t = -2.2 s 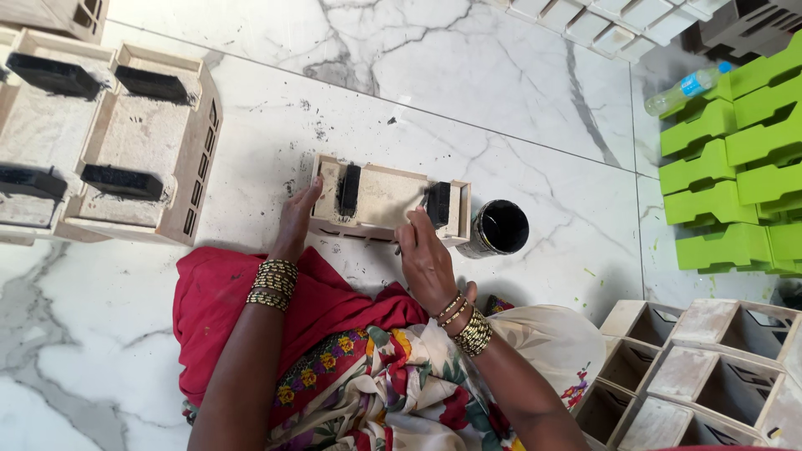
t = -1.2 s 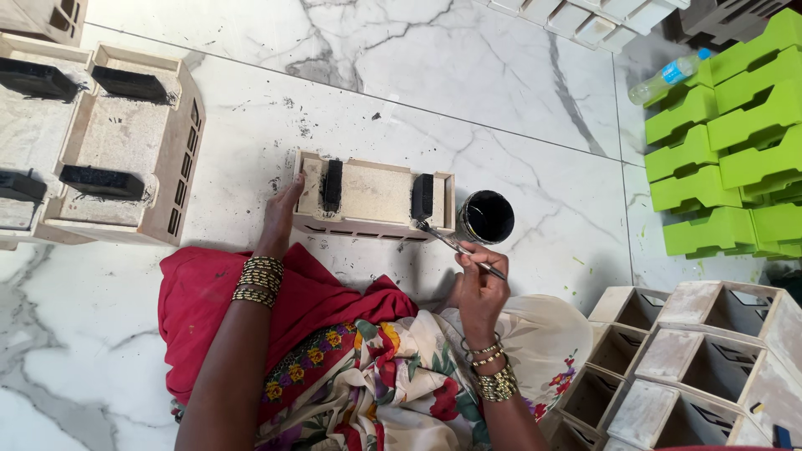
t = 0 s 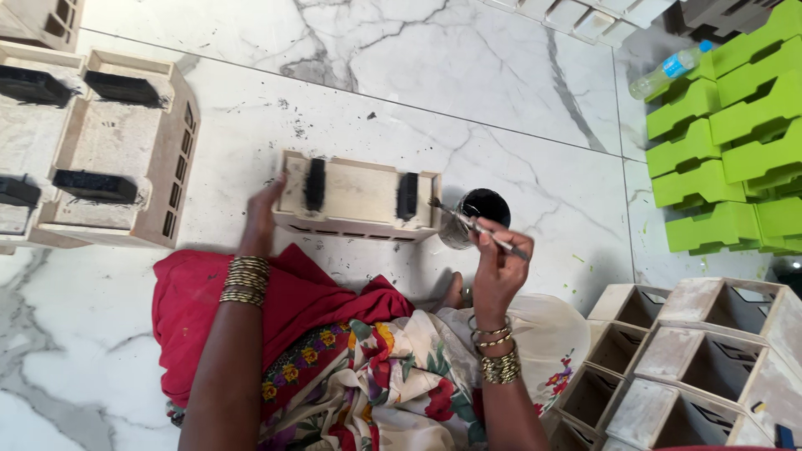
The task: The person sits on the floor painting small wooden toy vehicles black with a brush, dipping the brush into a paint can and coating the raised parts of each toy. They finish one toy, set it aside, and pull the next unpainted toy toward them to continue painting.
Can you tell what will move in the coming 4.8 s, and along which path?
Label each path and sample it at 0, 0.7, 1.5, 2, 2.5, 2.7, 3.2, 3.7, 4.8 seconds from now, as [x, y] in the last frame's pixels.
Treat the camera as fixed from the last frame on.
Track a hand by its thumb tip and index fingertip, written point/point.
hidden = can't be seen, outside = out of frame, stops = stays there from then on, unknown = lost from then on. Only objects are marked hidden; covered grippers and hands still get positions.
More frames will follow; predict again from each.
wooden toy bus with black wheels: [358, 197] [334, 205] [346, 201] [364, 202] [366, 202] [364, 202] [362, 205] [358, 208] [366, 202]
thin paintbrush: [480, 229] [459, 228] [448, 240] [410, 214] [370, 230] [387, 194] [387, 206] [381, 193] [363, 244]
left hand: [274, 179]/[290, 172] [251, 180]/[262, 182] [261, 178]/[278, 176] [274, 182]/[297, 176] [281, 189]/[292, 166] [279, 183]/[292, 169] [276, 191]/[286, 172] [272, 194]/[289, 182] [278, 179]/[296, 170]
right hand: [487, 236]/[497, 237] [465, 235]/[472, 235] [447, 238]/[447, 244] [420, 222]/[420, 222] [372, 232]/[370, 237] [397, 202]/[403, 202] [394, 213]/[401, 215] [388, 198]/[394, 197] [367, 251]/[366, 252]

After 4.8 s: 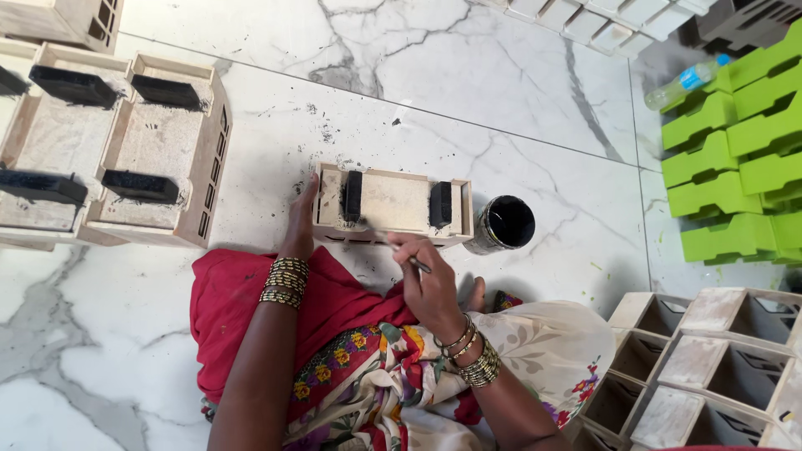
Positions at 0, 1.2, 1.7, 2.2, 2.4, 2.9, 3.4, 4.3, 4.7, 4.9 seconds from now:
wooden toy bus with black wheels: [392, 205] [391, 200] [414, 203] [425, 225] [434, 233] [405, 219] [404, 227] [385, 212] stops
thin paintbrush: [396, 247] [368, 237] [389, 222] [471, 235] [480, 253] [476, 277] [434, 282] [438, 255] [414, 259] [423, 262]
left hand: [309, 182]/[323, 173] [306, 171]/[333, 177] [347, 164]/[356, 164] [380, 182]/[385, 170] [384, 180]/[387, 166] [350, 175]/[348, 161] [366, 203]/[357, 183] [311, 190]/[311, 176] stops
right hand: [399, 254]/[399, 255] [373, 247]/[367, 246] [400, 261]/[389, 254] [478, 252]/[477, 251] [485, 261]/[487, 266] [479, 285]/[491, 298] [439, 293]/[437, 293] [445, 263]/[448, 276] [419, 269]/[420, 275] [426, 265]/[428, 274]

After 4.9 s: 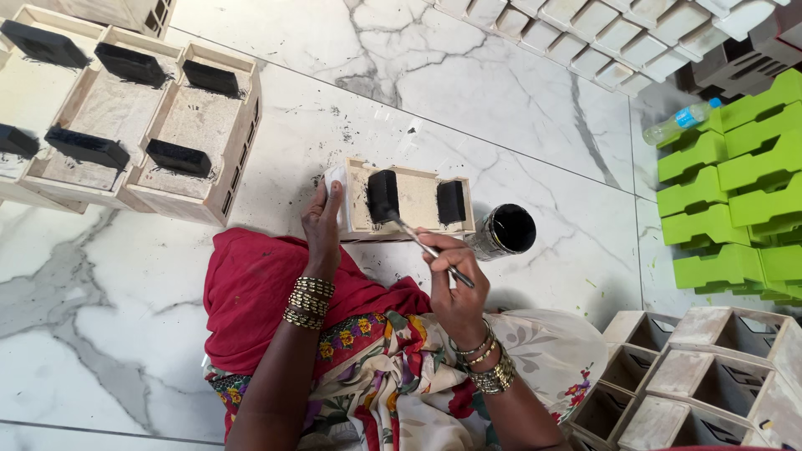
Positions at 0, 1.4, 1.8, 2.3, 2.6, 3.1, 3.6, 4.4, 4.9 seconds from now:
wooden toy bus with black wheels: [401, 203] [414, 215] stops
thin paintbrush: [431, 251] [425, 243] [404, 234] [431, 225] [500, 232] [523, 244] [513, 232] [483, 217] [429, 196]
left hand: [335, 185]/[331, 174] [335, 186]/[351, 200] [338, 183]/[353, 193] [320, 196]/[326, 206] [390, 270]/[374, 270] [419, 330]/[419, 309] [427, 331]/[422, 308] [416, 328]/[406, 312] [379, 268]/[365, 271]
right hand: [433, 254]/[436, 261] [431, 245]/[432, 254] [405, 232]/[405, 236] [436, 230]/[437, 234] [507, 240]/[518, 246] [532, 250]/[543, 254] [524, 240]/[537, 243] [492, 223]/[502, 226] [432, 199]/[435, 201]

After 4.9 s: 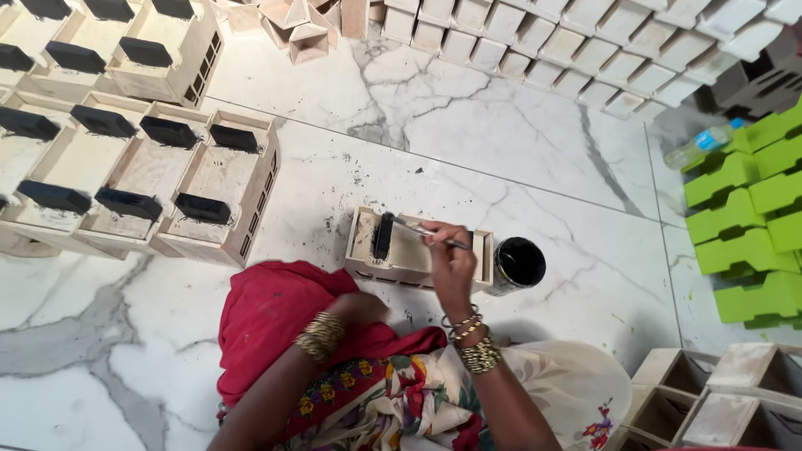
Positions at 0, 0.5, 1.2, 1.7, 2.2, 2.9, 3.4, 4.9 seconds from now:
wooden toy bus with black wheels: [417, 251] [418, 251] [420, 252] [421, 251] [420, 253] [422, 252] [421, 253] [333, 196]
thin paintbrush: [429, 233] [418, 255] [410, 301] [447, 258] [435, 270] [425, 250] [409, 256] [505, 256]
left hand: [391, 305]/[378, 309] [342, 221]/[350, 225] [355, 234]/[360, 235] [349, 246]/[359, 224] [341, 265]/[351, 231] [345, 256]/[358, 230] [352, 244]/[359, 222] [298, 238]/[298, 231]
right hand: [432, 236]/[435, 238] [418, 252]/[418, 262] [413, 309]/[411, 313] [452, 264]/[457, 271] [448, 276]/[442, 283] [427, 248]/[427, 254] [415, 254]/[410, 263] [513, 264]/[522, 268]

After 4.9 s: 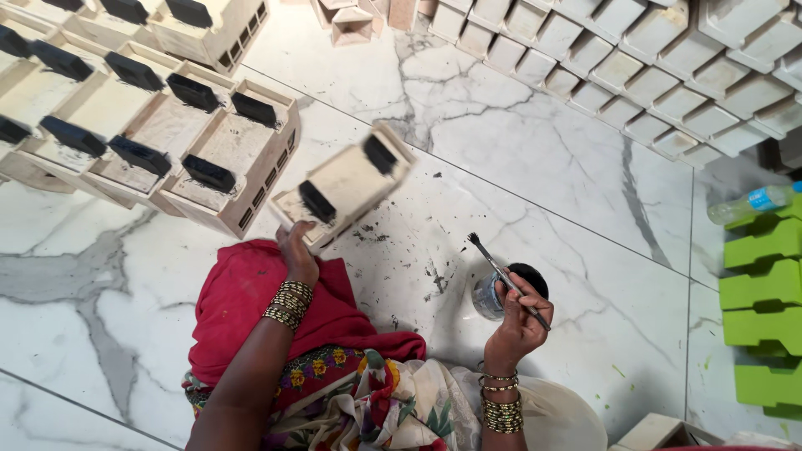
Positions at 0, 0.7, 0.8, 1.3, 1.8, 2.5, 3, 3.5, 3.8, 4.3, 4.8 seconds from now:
wooden toy bus with black wheels: [343, 185] [323, 179] [344, 175] [385, 130] [394, 113] stops
thin paintbrush: [509, 282] [503, 283] [503, 283] [488, 288] [618, 298] [544, 290] [542, 283] [538, 283] [531, 278] [517, 269] [526, 278]
unpainted wooden toy bus: hidden hidden hidden hidden hidden outside outside outside outside outside [547, 325]
bunch of small colored pieces: hidden hidden hidden hidden hidden outside outside outside outside [624, 418] [495, 301]
left hand: [304, 220]/[306, 214] [307, 225]/[287, 226] [320, 220]/[286, 203] [371, 185]/[333, 171] [400, 205]/[370, 181] outside outside outside outside [543, 394]/[555, 374] [438, 302]/[448, 290]
right hand: [516, 292]/[524, 298] [511, 292]/[522, 298] [509, 293]/[519, 298] [495, 298]/[502, 303] [627, 318]/[634, 328] [557, 306]/[563, 309] [553, 299]/[560, 300] [549, 294]/[559, 296] [542, 289]/[552, 292] [534, 314]/[542, 308] [552, 295]/[548, 279]

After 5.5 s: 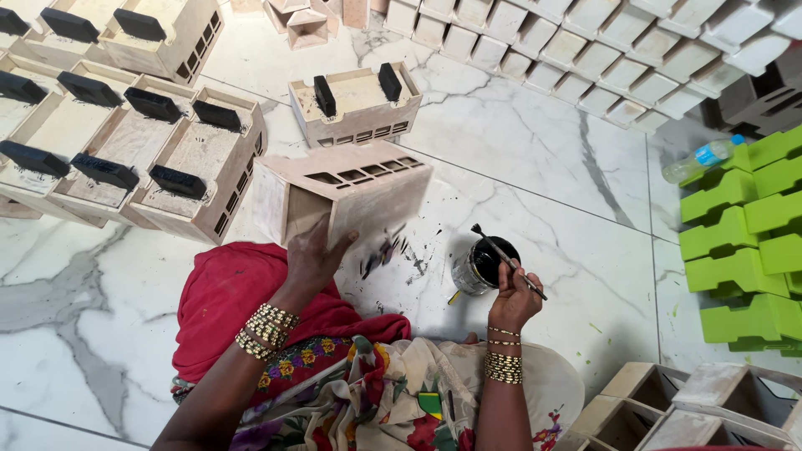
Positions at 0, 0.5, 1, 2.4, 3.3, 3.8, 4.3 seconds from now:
thin paintbrush: [510, 262] [512, 263] [527, 255] [520, 247] [526, 258] [530, 260] [510, 255]
unpainted wooden toy bus: [345, 194] [361, 180] [425, 165] [427, 153] stops
bunch of small colored pieces: [386, 254] [391, 275] [391, 275] [418, 310] [441, 307] [451, 323] [468, 297]
left hand: [356, 235]/[340, 216] [360, 205]/[349, 194] [391, 156]/[391, 159] [385, 317]/[385, 278] [426, 244]/[438, 223] [433, 330]/[437, 308] [332, 280]/[329, 279]
right hand: [521, 271]/[530, 272] [525, 274]/[534, 277] [542, 269]/[549, 270] [535, 263]/[542, 266] [541, 277]/[549, 280] [546, 279]/[551, 283] [527, 269]/[534, 272]

